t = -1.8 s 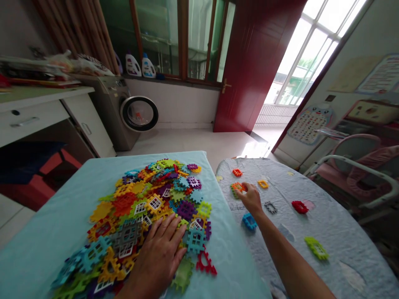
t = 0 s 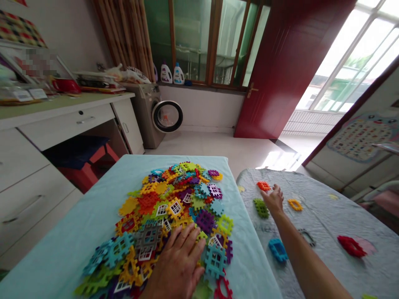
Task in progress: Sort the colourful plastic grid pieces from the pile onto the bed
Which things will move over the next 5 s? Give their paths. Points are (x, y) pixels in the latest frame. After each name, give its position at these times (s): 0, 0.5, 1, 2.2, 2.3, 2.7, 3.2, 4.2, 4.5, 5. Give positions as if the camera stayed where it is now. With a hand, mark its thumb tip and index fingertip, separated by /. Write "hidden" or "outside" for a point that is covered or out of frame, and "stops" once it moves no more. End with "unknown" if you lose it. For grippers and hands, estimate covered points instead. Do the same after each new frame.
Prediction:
left hand: (195, 264)/(207, 242) (203, 263)/(206, 242) (206, 271)/(205, 245) (175, 228)/(180, 214) (173, 226)/(177, 213) (161, 220)/(166, 207) (148, 211)/(153, 198) (159, 219)/(159, 204) (176, 230)/(176, 211) (167, 236)/(172, 218)
right hand: (261, 190)/(272, 184) (228, 242)/(224, 230) (230, 228)/(226, 223) (231, 227)/(227, 224) (231, 227)/(227, 224) (230, 227)/(227, 224) (230, 227)/(227, 225) (225, 226)/(224, 220) (210, 235)/(212, 221) (211, 238)/(211, 232)

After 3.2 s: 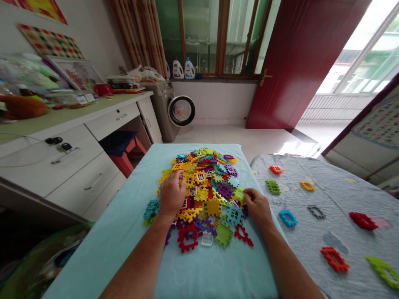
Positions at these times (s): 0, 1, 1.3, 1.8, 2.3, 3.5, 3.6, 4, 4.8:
left hand: (182, 179)/(184, 171) (190, 186)/(188, 177) (202, 194)/(201, 182) (197, 198)/(199, 187) (199, 204)/(199, 193) (187, 199)/(193, 194) (186, 199)/(193, 194) (185, 198)/(191, 193) (203, 209)/(205, 199)
right hand: (245, 194)/(242, 194) (241, 193)/(240, 190) (229, 199)/(230, 191) (229, 202)/(230, 198) (228, 201)/(228, 193) (230, 199)/(228, 192) stops

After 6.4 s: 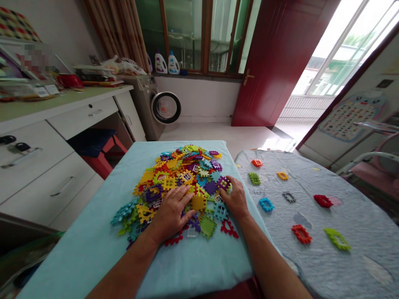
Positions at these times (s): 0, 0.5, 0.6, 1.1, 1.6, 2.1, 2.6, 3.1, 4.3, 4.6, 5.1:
purple grid piece: (224, 184) (226, 182) (226, 182) (225, 182) (224, 183) (226, 182) (228, 183) (270, 192) (344, 225) (359, 231) (356, 227)
left hand: (193, 210)/(195, 194) (191, 208)/(194, 194) (190, 207)/(194, 194) (189, 206)/(193, 195) (191, 205)/(192, 197) (190, 205)/(192, 196) (188, 203)/(190, 194) stops
right hand: (222, 189)/(224, 178) (224, 188)/(226, 175) (224, 188)/(226, 176) (223, 188)/(226, 176) (223, 185)/(226, 177) (222, 187)/(227, 176) (223, 187)/(226, 176) (264, 196)/(267, 187) unknown

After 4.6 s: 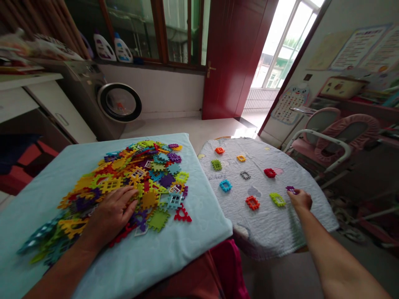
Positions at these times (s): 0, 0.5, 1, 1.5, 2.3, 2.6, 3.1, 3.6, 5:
lime green grid frame piece: (277, 199) (277, 199) (277, 199) (278, 199) (277, 197) (273, 196) (266, 196) (265, 196) (269, 198)
left hand: (136, 202)/(138, 192) (136, 202)/(139, 192) (136, 202)/(138, 191) (136, 202)/(138, 192) (186, 203)/(187, 194) (203, 211)/(203, 198) (214, 216)/(215, 204) stops
right hand: (288, 191)/(292, 191) (286, 189)/(289, 190) (288, 190)/(288, 192) (274, 201)/(280, 197) (273, 197)/(279, 191) (269, 198)/(274, 191) (263, 198)/(269, 191) stops

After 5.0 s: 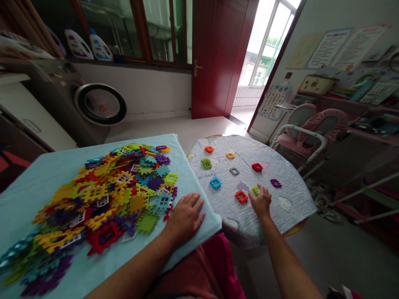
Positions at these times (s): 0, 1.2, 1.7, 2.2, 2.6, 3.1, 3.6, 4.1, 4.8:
left hand: (202, 214)/(205, 203) (172, 205)/(176, 197) (136, 210)/(138, 192) (115, 203)/(121, 194) (109, 203)/(114, 191) (129, 207)/(131, 196) (126, 207)/(130, 199) (125, 207)/(130, 200) (122, 207)/(127, 201)
right hand: (250, 191)/(256, 185) (185, 203)/(182, 194) (173, 208)/(171, 202) (173, 207)/(171, 204) (174, 208)/(171, 204) (172, 211)/(167, 207) (162, 194)/(159, 193) (163, 186)/(163, 191) (178, 180)/(178, 182)

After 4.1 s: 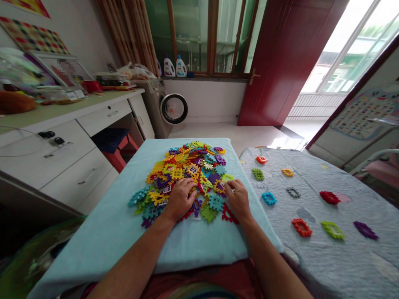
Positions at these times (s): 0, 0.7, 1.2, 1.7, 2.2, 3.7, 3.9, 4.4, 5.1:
left hand: (195, 191)/(198, 187) (193, 190)/(197, 186) (187, 186)/(192, 184) (190, 188)/(195, 184) (191, 190)/(195, 181) (206, 162)/(205, 151) (203, 167)/(204, 158) (191, 174)/(197, 174) (199, 171)/(203, 160)
right hand: (225, 183)/(223, 188) (236, 182)/(235, 185) (227, 187)/(227, 184) (224, 191)/(222, 189) (224, 191)/(219, 183) (223, 192)/(220, 184) (223, 192)/(220, 184) (223, 192)/(220, 185) (220, 190)/(219, 185)

